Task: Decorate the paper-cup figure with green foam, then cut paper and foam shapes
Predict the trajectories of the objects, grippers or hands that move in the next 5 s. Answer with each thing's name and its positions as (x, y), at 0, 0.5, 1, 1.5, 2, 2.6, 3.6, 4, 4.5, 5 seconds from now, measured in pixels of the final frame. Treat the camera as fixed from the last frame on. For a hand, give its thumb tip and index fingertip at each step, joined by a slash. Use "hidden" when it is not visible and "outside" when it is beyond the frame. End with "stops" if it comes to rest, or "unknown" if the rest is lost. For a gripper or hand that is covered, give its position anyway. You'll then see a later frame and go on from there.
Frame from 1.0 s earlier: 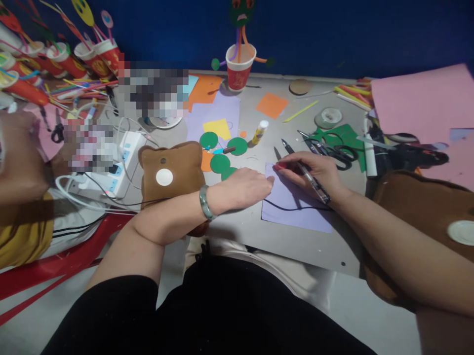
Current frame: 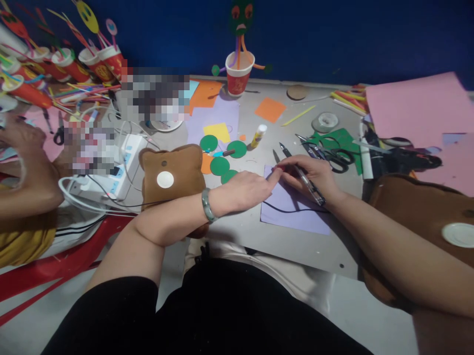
black and clear pen: (301, 175) (301, 174) (304, 174) (303, 174) (346, 127) (298, 125) (307, 128) (325, 136) (341, 182) (290, 201)
right hand: (278, 171)/(276, 169) (279, 172)/(278, 168) (278, 171)/(279, 167) (279, 172)/(280, 168) (300, 130)/(294, 137) (270, 142)/(280, 155) (278, 142)/(284, 154) (290, 145)/(295, 157) (297, 177)/(299, 177) (281, 188)/(274, 187)

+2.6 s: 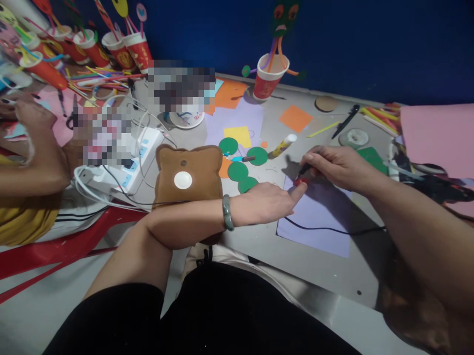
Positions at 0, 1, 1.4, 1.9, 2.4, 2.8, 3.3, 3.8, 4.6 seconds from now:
black and clear pen: (331, 139) (340, 143) (361, 154) (375, 206) (309, 218) (310, 216) (311, 218) (331, 217) (331, 218)
left hand: (291, 210)/(302, 184) (288, 205)/(304, 182) (282, 203)/(304, 180) (280, 197)/(304, 181) (280, 194)/(304, 181) stops
right hand: (297, 153)/(304, 167) (304, 153)/(308, 167) (319, 159)/(320, 171) (323, 193)/(323, 194) (301, 202)/(292, 200) (300, 201)/(291, 198) (305, 205)/(296, 207) (312, 203)/(308, 203) (309, 203)/(304, 203)

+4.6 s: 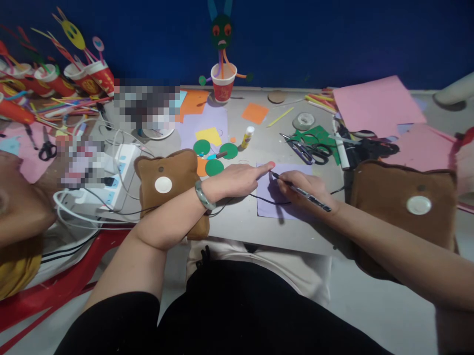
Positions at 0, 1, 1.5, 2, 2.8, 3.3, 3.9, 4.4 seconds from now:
black and clear pen: (298, 190) (291, 193) (290, 192) (287, 190) (300, 191) (280, 196) (307, 192) (299, 168)
left hand: (252, 179)/(272, 163) (252, 179)/(273, 163) (252, 179)/(273, 163) (252, 179)/(272, 163) (252, 178)/(272, 163) (254, 179)/(273, 164) (251, 178)/(272, 164) (253, 165)/(263, 158)
right hand: (279, 182)/(276, 183) (275, 181)/(275, 184) (274, 181)/(275, 183) (274, 181)/(275, 184) (279, 181)/(278, 182) (270, 181)/(268, 184) (283, 178)/(284, 184) (269, 167)/(268, 159)

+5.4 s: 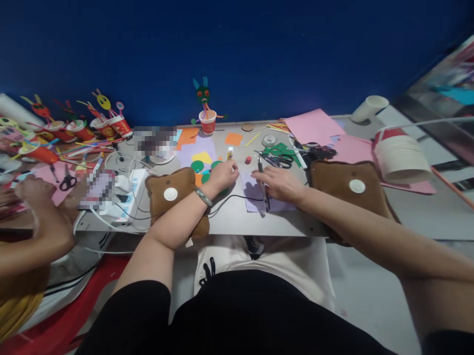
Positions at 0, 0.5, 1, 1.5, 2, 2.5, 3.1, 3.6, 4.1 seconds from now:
black and clear pen: (263, 182) (274, 158) (270, 157) stops
lavender paper sheet: (270, 191) (270, 191) (270, 191) (270, 191) (270, 191) (270, 191) (262, 186) stops
black-handled scissors: (278, 160) (278, 160) (278, 160) (282, 158) (285, 157) (292, 152) (281, 155) (273, 158) (277, 157)
left hand: (234, 171)/(236, 171) (236, 173)/(238, 175) (244, 183)/(239, 182) (250, 193)/(239, 176) (246, 186)/(242, 175) (241, 174)/(243, 176) (249, 172)/(248, 174) (254, 179)/(252, 173) (244, 181)/(237, 168)
right hand: (261, 180)/(250, 175) (276, 155)/(265, 152) (282, 152)/(273, 151) (282, 159)/(282, 158) (286, 163)/(290, 162) (298, 156)/(300, 152) (279, 162)/(285, 157) (277, 169)/(282, 160) (281, 167)/(285, 159)

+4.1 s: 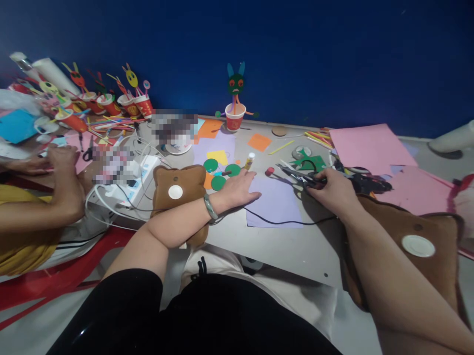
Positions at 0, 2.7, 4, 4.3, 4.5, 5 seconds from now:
lavender paper sheet: (273, 202) (313, 213) (308, 179) (311, 166) (287, 148) (279, 148)
black-handled scissors: (306, 177) (376, 177) (382, 160) (401, 161) (415, 163) (332, 175)
left hand: (257, 194)/(254, 177) (208, 175)/(205, 163) (284, 186)/(279, 186) (287, 170)/(278, 172) (291, 161)/(273, 168) (281, 156)/(271, 165)
right hand: (308, 188)/(316, 181) (322, 187)/(340, 183) (330, 171)/(349, 166) unknown

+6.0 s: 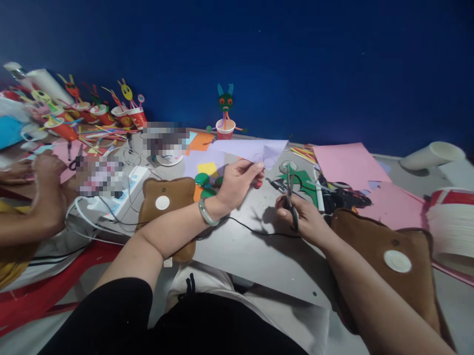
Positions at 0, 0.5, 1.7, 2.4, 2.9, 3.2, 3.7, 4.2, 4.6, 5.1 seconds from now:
lavender paper sheet: (252, 152) (258, 159) (264, 164) stops
left hand: (268, 157)/(260, 171) (277, 168)/(260, 181) (279, 177)/(263, 187) (280, 177)/(260, 188) (280, 177)/(259, 188) (279, 178)/(259, 186) (282, 185)/(263, 184) (282, 184)/(262, 185) (283, 183)/(263, 184) (279, 181)/(265, 182)
right hand: (274, 208)/(277, 210) (272, 207)/(278, 214) (272, 205)/(286, 214) (272, 205)/(287, 214) (272, 206)/(287, 215) stops

